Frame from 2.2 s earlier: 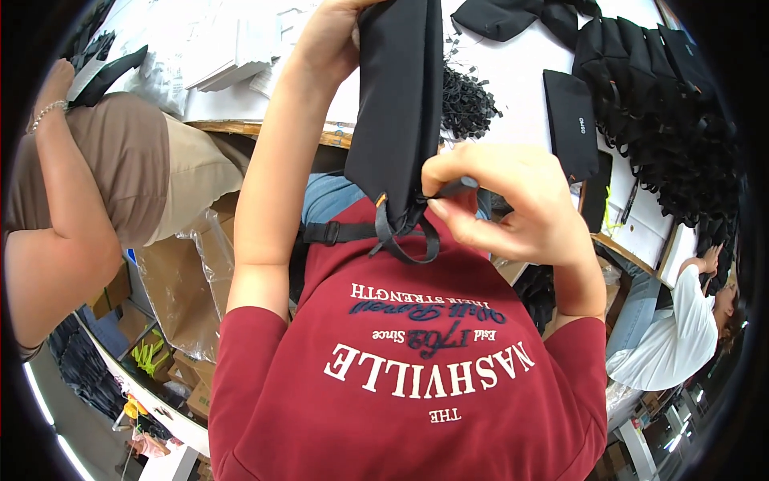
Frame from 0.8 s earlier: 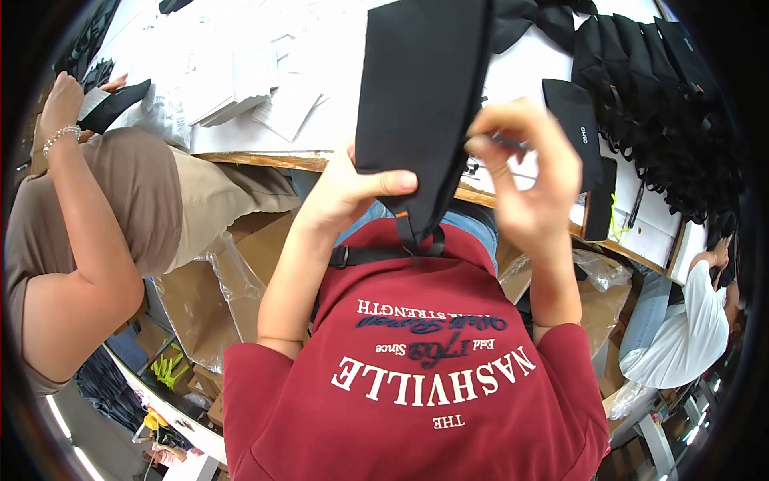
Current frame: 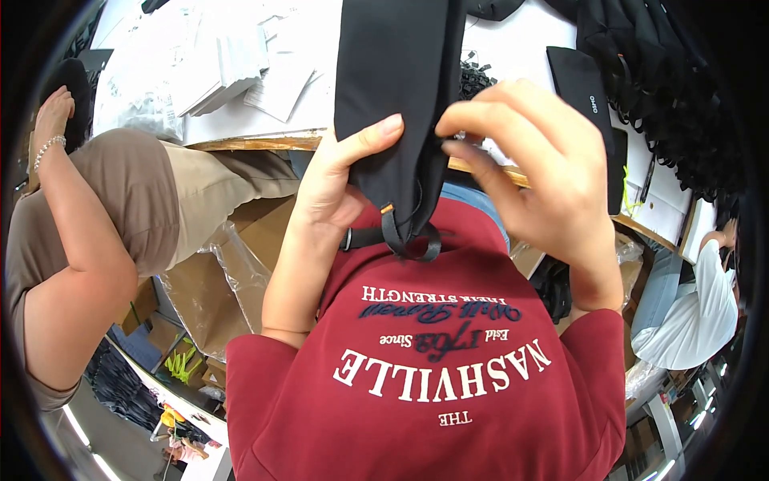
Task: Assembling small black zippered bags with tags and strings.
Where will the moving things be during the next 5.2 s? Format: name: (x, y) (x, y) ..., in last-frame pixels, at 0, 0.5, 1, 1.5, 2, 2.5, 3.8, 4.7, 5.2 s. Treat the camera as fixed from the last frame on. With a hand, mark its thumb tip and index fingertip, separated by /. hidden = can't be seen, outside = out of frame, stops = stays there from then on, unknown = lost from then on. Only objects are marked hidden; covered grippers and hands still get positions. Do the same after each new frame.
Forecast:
black zippered pouch with loop strap: (399, 90) (374, 93) (380, 77) (396, 78) (361, 67) (387, 85) (407, 177) (415, 168) (415, 169)
left hand: (391, 125)/(403, 98) (355, 86)/(383, 67) (352, 75)/(387, 52) (346, 72)/(387, 54) (326, 62)/(359, 55) (346, 96)/(376, 89) (402, 217)/(406, 196) (408, 211)/(406, 205) (404, 205)/(404, 197)
right hand: (461, 146)/(459, 126) (442, 188)/(430, 170) (440, 161)/(431, 151) (438, 154)/(436, 144) (451, 172)/(453, 105) (446, 175)/(461, 153) (439, 196)/(442, 203) (429, 196)/(439, 207) (430, 197)/(438, 206)

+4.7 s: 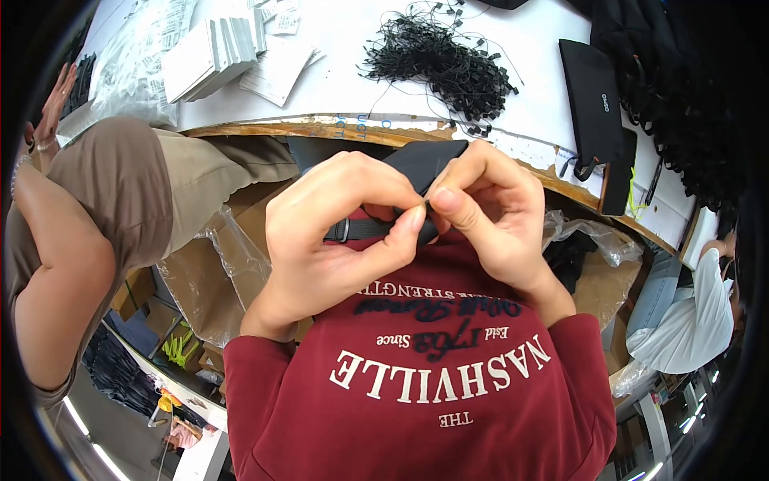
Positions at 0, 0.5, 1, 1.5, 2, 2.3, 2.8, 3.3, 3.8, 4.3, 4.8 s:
black zippered pouch with loop strap: (421, 168) (420, 169) (484, 196) (544, 170) (586, 104) (598, 125) (608, 128) stops
black zippered pouch with loop strap: hidden hidden hidden hidden hidden hidden (333, 0) (340, 33) (356, 37) (390, 118) (401, 142)
left hand: (410, 208)/(409, 203) (406, 201)/(407, 193) (407, 217)/(439, 169) (535, 150)/(523, 138) (430, 27)/(435, 17) (303, 69)/(288, 48) (368, 116)/(352, 97) (359, 51)/(333, 30) (302, 84)/(304, 66) (412, 181)/(412, 144) (367, 162)/(367, 149)
right hand: (433, 195)/(444, 206) (434, 195)/(442, 205) (583, 190)/(563, 207) (559, 198)/(586, 137) (589, 118)/(609, 120) (597, 135)/(622, 129) (519, 85)/(529, 82) (430, 119)/(437, 117) (460, 118)/(463, 100) (476, 143)/(465, 119) (479, 218)/(469, 151)

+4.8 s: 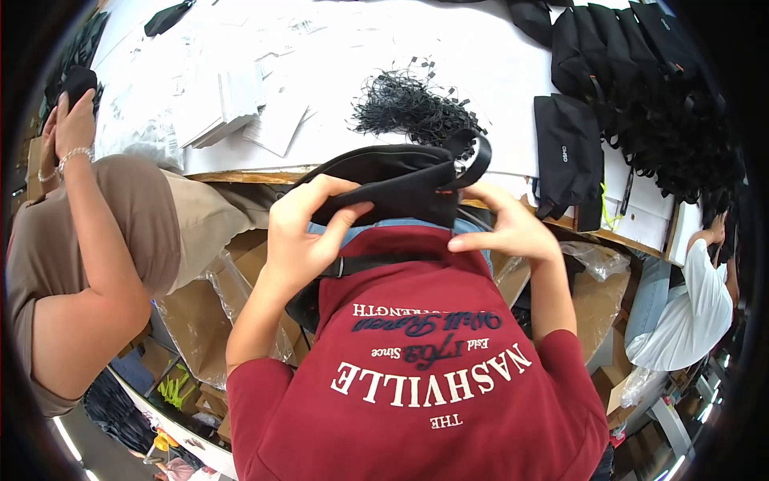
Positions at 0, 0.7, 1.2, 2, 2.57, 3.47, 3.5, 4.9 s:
black zippered pouch with loop strap: (384, 186) (335, 181) (319, 171) (388, 212) (434, 215) (429, 197) (428, 198) (419, 213)
dark gray hang tag: hidden (498, 238) (520, 226) (497, 111) (430, 163) hidden hidden hidden
left hand: (357, 205)/(356, 194) (304, 199)/(300, 183) (285, 191)/(276, 177) (370, 230)/(362, 216) (409, 227)/(410, 206) (354, 46)/(348, 36) (353, 45)/(346, 36) (426, 131)/(441, 118)
right hand: (455, 246)/(444, 190) (462, 270)/(463, 198) (474, 246)/(513, 172) (513, 108)/(495, 123) (452, 179)/(459, 176) (462, 240)/(476, 231) (463, 240)/(476, 230) (467, 130)/(472, 109)

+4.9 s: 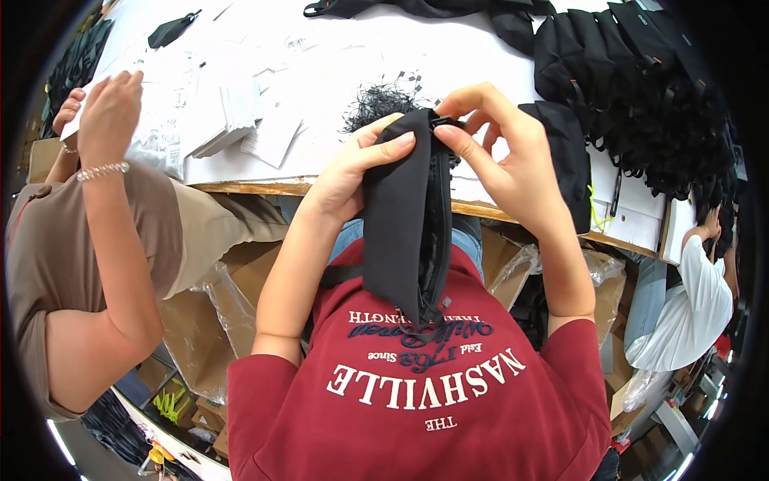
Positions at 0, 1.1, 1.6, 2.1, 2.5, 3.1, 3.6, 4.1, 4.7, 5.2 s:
black zippered pouch with loop strap: (406, 216) (351, 142) (393, 113) (405, 120) (390, 115) (391, 117) (393, 118) (387, 120) (397, 126) (405, 126)
left hand: (409, 137)/(424, 125) (277, 82)/(334, 73) (383, 163)/(389, 135) (396, 166)/(399, 139) (374, 144)/(396, 138) (385, 161)/(391, 140) (372, 148)/(393, 143) (385, 154)/(390, 138) (393, 157)/(396, 143) (400, 160)/(402, 140)
right hand: (447, 133)/(451, 113) (417, 207)/(421, 201) (419, 197)/(421, 187) (441, 169)/(445, 162) (419, 200)/(417, 193) (410, 194)/(415, 186) (410, 207)/(411, 198) (419, 205)/(419, 197) (428, 193)/(428, 183) (440, 176)/(444, 169)

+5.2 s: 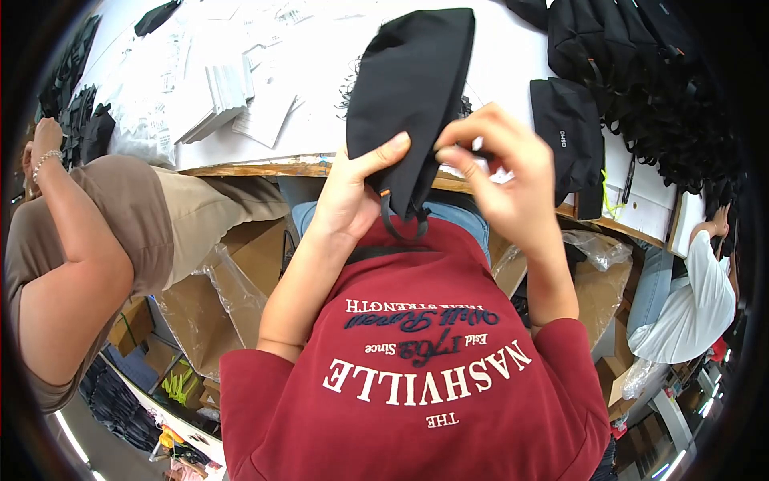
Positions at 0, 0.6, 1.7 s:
black zippered pouch with loop strap: (408, 102) (436, 122) (613, 152)
left hand: (403, 139)/(405, 116) (421, 204)/(423, 138) (338, 124)/(331, 106)
right hand: (446, 158)/(452, 151) (431, 211)/(447, 109) (601, 182)/(616, 171)

